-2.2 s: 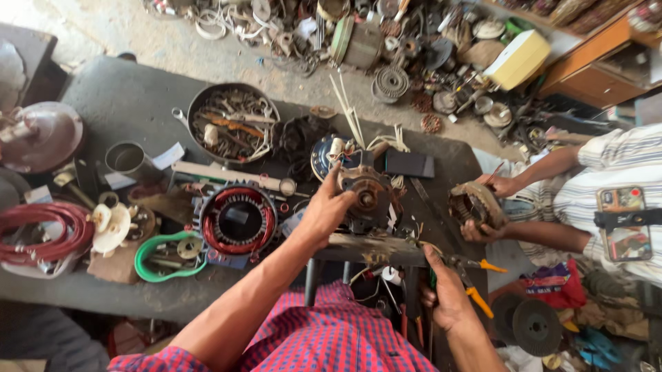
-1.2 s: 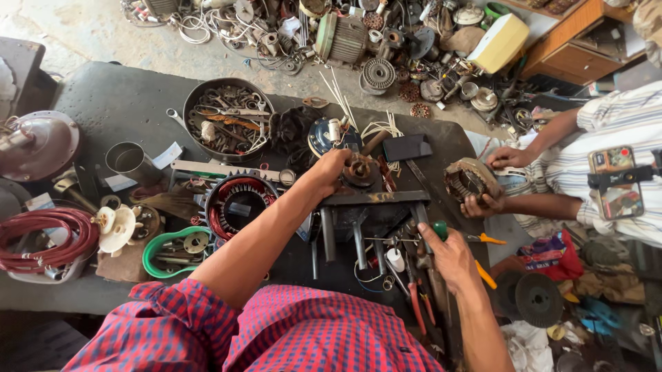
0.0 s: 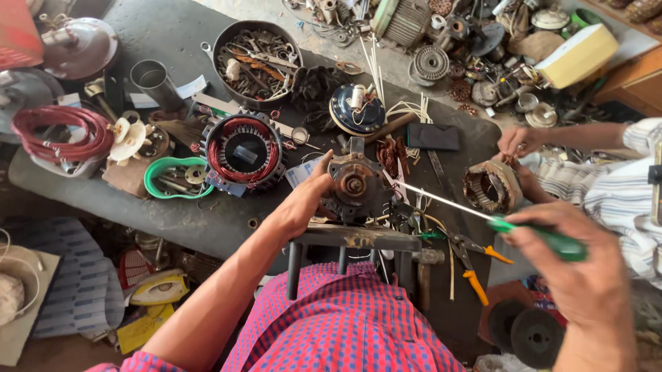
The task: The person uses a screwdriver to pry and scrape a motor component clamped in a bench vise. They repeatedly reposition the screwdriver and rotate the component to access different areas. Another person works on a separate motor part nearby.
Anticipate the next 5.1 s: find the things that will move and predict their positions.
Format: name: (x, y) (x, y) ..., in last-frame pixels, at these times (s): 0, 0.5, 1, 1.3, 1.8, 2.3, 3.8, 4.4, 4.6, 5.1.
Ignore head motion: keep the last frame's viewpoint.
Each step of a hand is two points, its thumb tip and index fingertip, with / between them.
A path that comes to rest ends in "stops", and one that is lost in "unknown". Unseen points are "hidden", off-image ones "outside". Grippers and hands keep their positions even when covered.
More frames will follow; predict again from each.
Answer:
green-handled screwdriver: (488, 218) (427, 176) (400, 148) (391, 160) (421, 158) (427, 158) (413, 123) (418, 141) (425, 135) (456, 150)
rusty round motor component: (355, 186) (351, 166) (344, 159) (343, 156) (347, 148) (352, 149) (367, 141) (365, 152) stops
grey metal stand with legs: (354, 248) (348, 219) (348, 219) (348, 219) (348, 219) (348, 219) (376, 205) (379, 211) (377, 212) (376, 216)
left hand: (329, 180)/(330, 153) (332, 149)/(335, 137) (330, 143)/(342, 134) (327, 145)/(331, 131) (336, 133)/(356, 140) (342, 136)/(335, 127) (376, 150)/(364, 105) (362, 163)/(353, 118) (359, 168)/(347, 123) (350, 168)/(339, 123)
right hand: (517, 232)/(517, 222) (447, 184)/(449, 172) (405, 152)/(396, 137) (416, 170)/(388, 157) (443, 173)/(430, 158) (447, 171)/(435, 156) (427, 117)/(421, 121) (432, 145)/(429, 135) (437, 137)/(432, 130) (436, 179)/(457, 173)

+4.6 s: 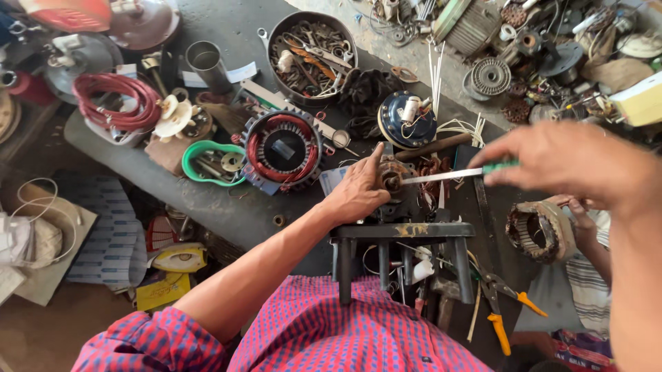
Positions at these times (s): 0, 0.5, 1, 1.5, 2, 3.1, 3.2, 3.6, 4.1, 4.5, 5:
green-handled screwdriver: (468, 173) (507, 197) (464, 220) (456, 175) (449, 167) (374, 277) (357, 265) (359, 223) (362, 233) (358, 221) (365, 219)
rusty round motor component: (391, 181) (389, 184) (383, 186) (364, 183) (358, 178) (344, 187) (340, 186) (343, 185) (348, 182) (350, 183) (353, 183)
grey metal stand with legs: (400, 242) (398, 252) (395, 249) (397, 227) (387, 217) stops
left hand: (385, 196)/(376, 143) (375, 198)/(367, 145) (364, 195)/(357, 148) (346, 206)/(334, 162) (335, 157)/(341, 109) (348, 176)/(377, 155) (348, 175)/(376, 152) (352, 172)/(379, 155) (362, 174)/(398, 147) stops
right hand: (484, 179)/(477, 165) (477, 230)/(503, 223) (436, 262)/(471, 231) (450, 223)/(462, 187) (444, 218)/(455, 177) (366, 321)/(383, 285) (352, 303)/(368, 268) (365, 245)/(365, 226) (360, 243)/(366, 230) (356, 241)/(362, 241) (366, 228)/(367, 228)

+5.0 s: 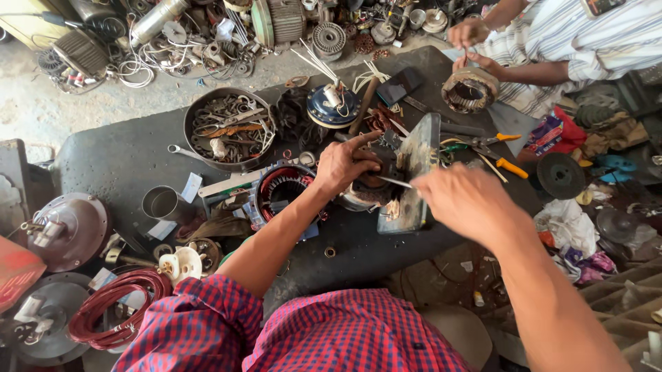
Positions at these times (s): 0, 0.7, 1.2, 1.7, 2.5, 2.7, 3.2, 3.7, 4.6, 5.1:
green-handled screwdriver: (416, 187) (412, 186) (409, 189) (397, 190) (404, 156) (406, 168) (407, 185) (421, 167) (423, 170) (412, 171)
left hand: (375, 164)/(379, 130) (375, 165)/(381, 124) (373, 163)/(371, 124) (372, 160)/(368, 126) (370, 157)/(367, 124) (370, 155)/(366, 122) (372, 154)/(368, 122) (371, 156)/(369, 126) (371, 161)/(372, 130) (367, 160)/(363, 123)
right hand: (425, 190)/(421, 192) (422, 188)/(428, 194) (423, 208)/(413, 186) (401, 213)/(402, 202) (420, 146)/(413, 149) (410, 174)/(417, 173) (423, 211)/(410, 187) (424, 176)/(419, 165) (429, 169)/(423, 165) (416, 174)/(414, 173)

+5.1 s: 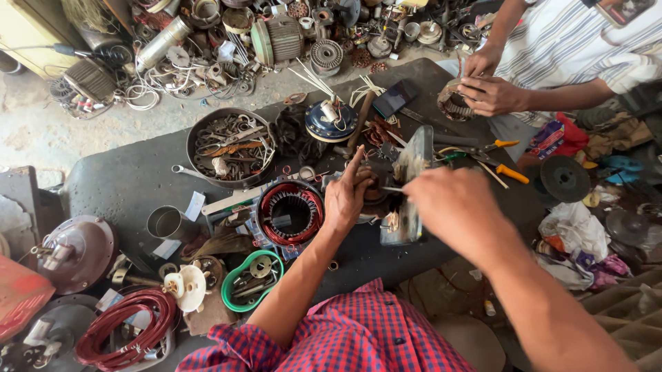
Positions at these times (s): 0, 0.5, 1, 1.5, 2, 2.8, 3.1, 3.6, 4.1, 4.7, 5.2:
green-handled screwdriver: (410, 191) (425, 188) (417, 197) (415, 212) (398, 208) (395, 183) (392, 183) (394, 174) (430, 183) (450, 187) (423, 264)
rusty round motor component: (374, 190) (373, 191) (373, 190) (375, 194) (351, 185) (349, 188) (350, 189) (345, 184) (357, 193) (367, 219) (368, 219)
grey metal stand with legs: (415, 184) (415, 184) (415, 184) (416, 188) (394, 183) (396, 184) (396, 183) (393, 179) (404, 178) (407, 194) (404, 194)
left hand: (366, 180)/(360, 145) (367, 183)/(361, 148) (366, 183)/(360, 148) (366, 186)/(360, 149) (343, 180)/(330, 149) (351, 213)/(327, 143) (351, 215)/(330, 145) (350, 209)/(319, 146) (371, 223)/(331, 153) (377, 243)/(334, 192) (378, 231)/(334, 192)
right hand: (413, 194)/(412, 193) (436, 191)/(434, 188) (427, 204)/(419, 201) (433, 230)/(412, 212) (405, 217)/(401, 207) (388, 247)/(404, 211) (398, 248)/(406, 209) (425, 219)/(419, 203) (449, 226)/(443, 211) (470, 232)/(457, 213) (454, 295)/(429, 260)

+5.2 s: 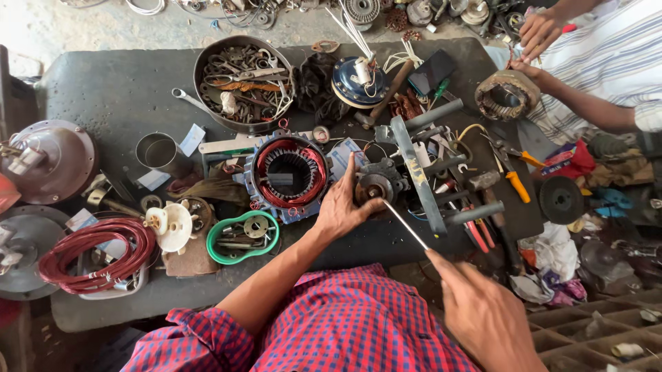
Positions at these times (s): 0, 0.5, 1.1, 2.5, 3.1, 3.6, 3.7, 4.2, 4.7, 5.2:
green-handled screwdriver: (424, 246) (403, 219) (417, 205) (397, 224) (408, 233) (402, 224) (398, 231) (400, 230) (407, 221) (402, 227)
left hand: (383, 203)/(347, 152) (373, 192)/(346, 153) (375, 195)/(343, 150) (371, 197)/(341, 152) stops
right hand: (448, 283)/(431, 244) (415, 247)/(411, 220) (449, 214)/(420, 200) (399, 251)/(402, 228) (426, 264)/(416, 234) (408, 243)/(403, 221) (417, 260)/(402, 227) (416, 260)/(402, 228) (419, 246)/(415, 224) (417, 263)/(409, 232)

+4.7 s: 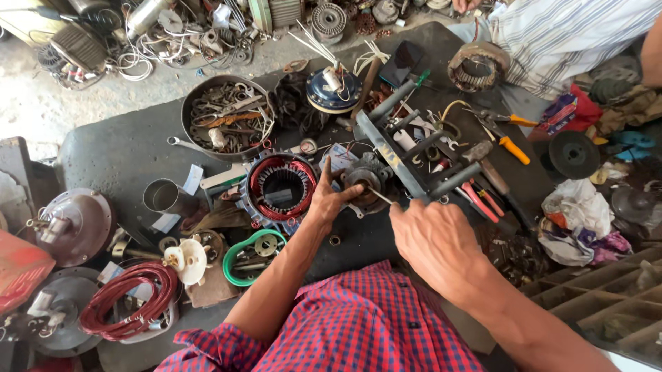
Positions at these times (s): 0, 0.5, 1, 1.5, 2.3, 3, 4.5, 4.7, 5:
green-handled screwdriver: (395, 206) (393, 212) (399, 215) (402, 215) (403, 220) (400, 212) (441, 190) (439, 108) (385, 96)
right hand: (411, 226)/(404, 206) (414, 244)/(401, 215) (415, 247)/(403, 217) (418, 238)/(410, 216) (422, 246)/(410, 221) (419, 234)/(406, 212) (466, 229)/(443, 213) (429, 170)/(436, 136) (379, 163)/(389, 101)

